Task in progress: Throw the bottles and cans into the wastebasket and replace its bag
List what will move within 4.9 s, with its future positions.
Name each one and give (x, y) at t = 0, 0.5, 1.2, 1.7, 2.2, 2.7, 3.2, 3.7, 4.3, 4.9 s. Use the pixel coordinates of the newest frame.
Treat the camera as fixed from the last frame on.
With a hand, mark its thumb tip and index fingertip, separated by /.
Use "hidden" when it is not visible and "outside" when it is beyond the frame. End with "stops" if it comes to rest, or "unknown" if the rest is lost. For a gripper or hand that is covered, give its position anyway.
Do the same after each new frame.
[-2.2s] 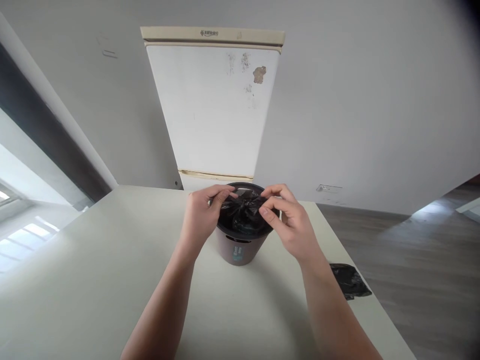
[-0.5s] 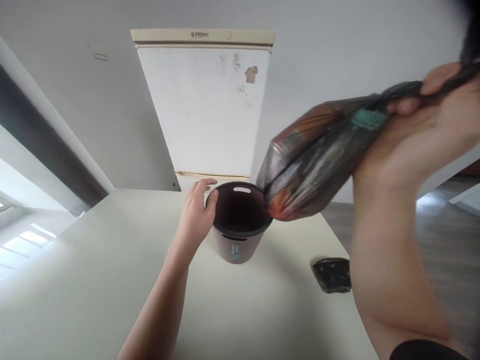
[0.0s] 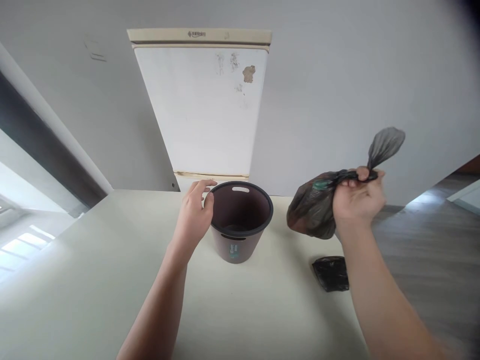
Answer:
black bag of bottles and cans: (319, 205) (294, 221) stops
empty black bin liner: (332, 273) (332, 273) (327, 273) (276, 231) (243, 204) (252, 182) (253, 187) (245, 196) (250, 204) (252, 266)
left hand: (210, 194)/(218, 187) (210, 195)/(217, 188) (209, 194)/(219, 190) (228, 202)/(231, 194) (221, 192)/(225, 193) (213, 189)/(220, 182) (213, 189)/(217, 188) (228, 195)/(223, 205) (161, 173)/(150, 192) (227, 200)/(212, 204)
right hand: (374, 168)/(370, 183) (344, 208)/(346, 217) (330, 254)/(335, 252) unknown

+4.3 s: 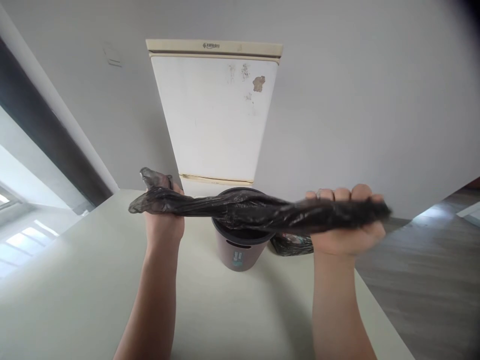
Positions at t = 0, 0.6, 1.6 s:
empty black bin liner: (259, 212) (258, 275) (247, 251)
left hand: (175, 178)/(162, 195) (239, 208)/(223, 211) (216, 200)/(214, 183)
right hand: (380, 196)/(354, 214) (270, 227)/(264, 221) (350, 262)/(330, 271)

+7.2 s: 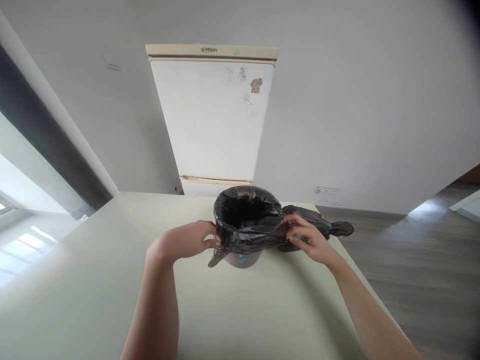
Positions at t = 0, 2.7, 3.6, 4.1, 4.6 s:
mauve plastic wastebasket: (245, 235) (237, 236) (245, 232) (235, 223) (238, 224)
empty black bin liner: (247, 220) (240, 227) (247, 217) (234, 207) (235, 209)
left hand: (219, 242)/(221, 242) (221, 238)/(221, 215) (212, 224)/(208, 223) (197, 221)/(192, 224) (272, 344)/(266, 331)
right hand: (290, 235)/(289, 243) (235, 212)/(235, 209) (257, 250)/(265, 223) (253, 242)/(258, 219) (329, 224)/(335, 225)

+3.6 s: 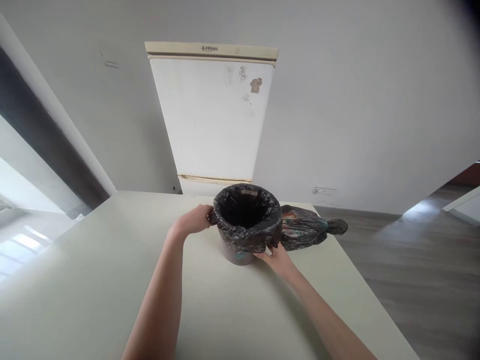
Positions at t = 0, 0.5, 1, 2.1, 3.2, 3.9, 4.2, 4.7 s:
mauve plastic wastebasket: (245, 230) (231, 221) (231, 214) stops
black bag of bottles and cans: (304, 227) (304, 227) (298, 227) (298, 290) (261, 281) stops
empty black bin liner: (247, 215) (231, 206) stops
left hand: (211, 224)/(206, 222) (196, 220)/(190, 223) (271, 342)/(265, 328) (305, 252)/(304, 233) (268, 255)/(260, 254) (263, 255)/(262, 258) stops
right hand: (256, 249)/(263, 222) (252, 241)/(257, 218) (326, 223)/(332, 224) (328, 214)/(309, 214) (287, 259)/(289, 263) (292, 253)/(288, 264) stops

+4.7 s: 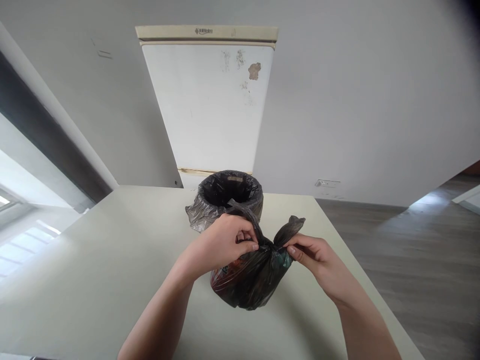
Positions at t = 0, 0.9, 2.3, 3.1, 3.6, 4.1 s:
black bag of bottles and cans: (251, 269) (251, 269) (278, 277) (307, 273) (307, 264) (306, 264)
left hand: (257, 246)/(256, 249) (257, 245)/(256, 250) (268, 255)/(271, 251) (333, 268)/(332, 269) (358, 292)/(357, 290) (354, 286)/(354, 281)
right hand: (287, 245)/(282, 255) (285, 245)/(281, 254) (321, 255)/(314, 259) (351, 264)/(352, 266) (354, 284)/(356, 282) (358, 284)/(360, 285)

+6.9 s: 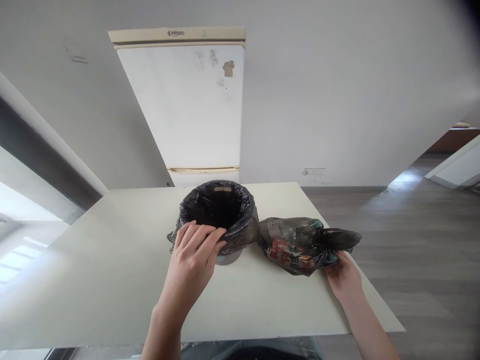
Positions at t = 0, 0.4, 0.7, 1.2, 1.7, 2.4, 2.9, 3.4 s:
mauve plastic wastebasket: (220, 225) (223, 215) (221, 225) (244, 246) (234, 217) (281, 194) (295, 202) (293, 204)
black bag of bottles and cans: (298, 245) (294, 244) (294, 242) (304, 233) (301, 238) (270, 259) (243, 256) (239, 262)
empty black bin liner: (218, 214) (221, 204) (218, 215) (244, 240) (233, 207) (284, 181) (299, 189) (297, 187)
left hand: (216, 241)/(225, 234) (223, 222)/(229, 222) (215, 239)/(225, 241) (229, 272)/(249, 276) (228, 228)/(241, 230) (285, 191)/(288, 191) (300, 203)/(304, 202) (296, 200)/(301, 196)
right hand: (331, 249)/(330, 248) (333, 247)/(327, 245) (324, 245)/(324, 243) (321, 236)/(322, 236) (332, 243)/(334, 242) (300, 251)/(300, 246) (259, 239)/(257, 230) (263, 246)/(261, 239)

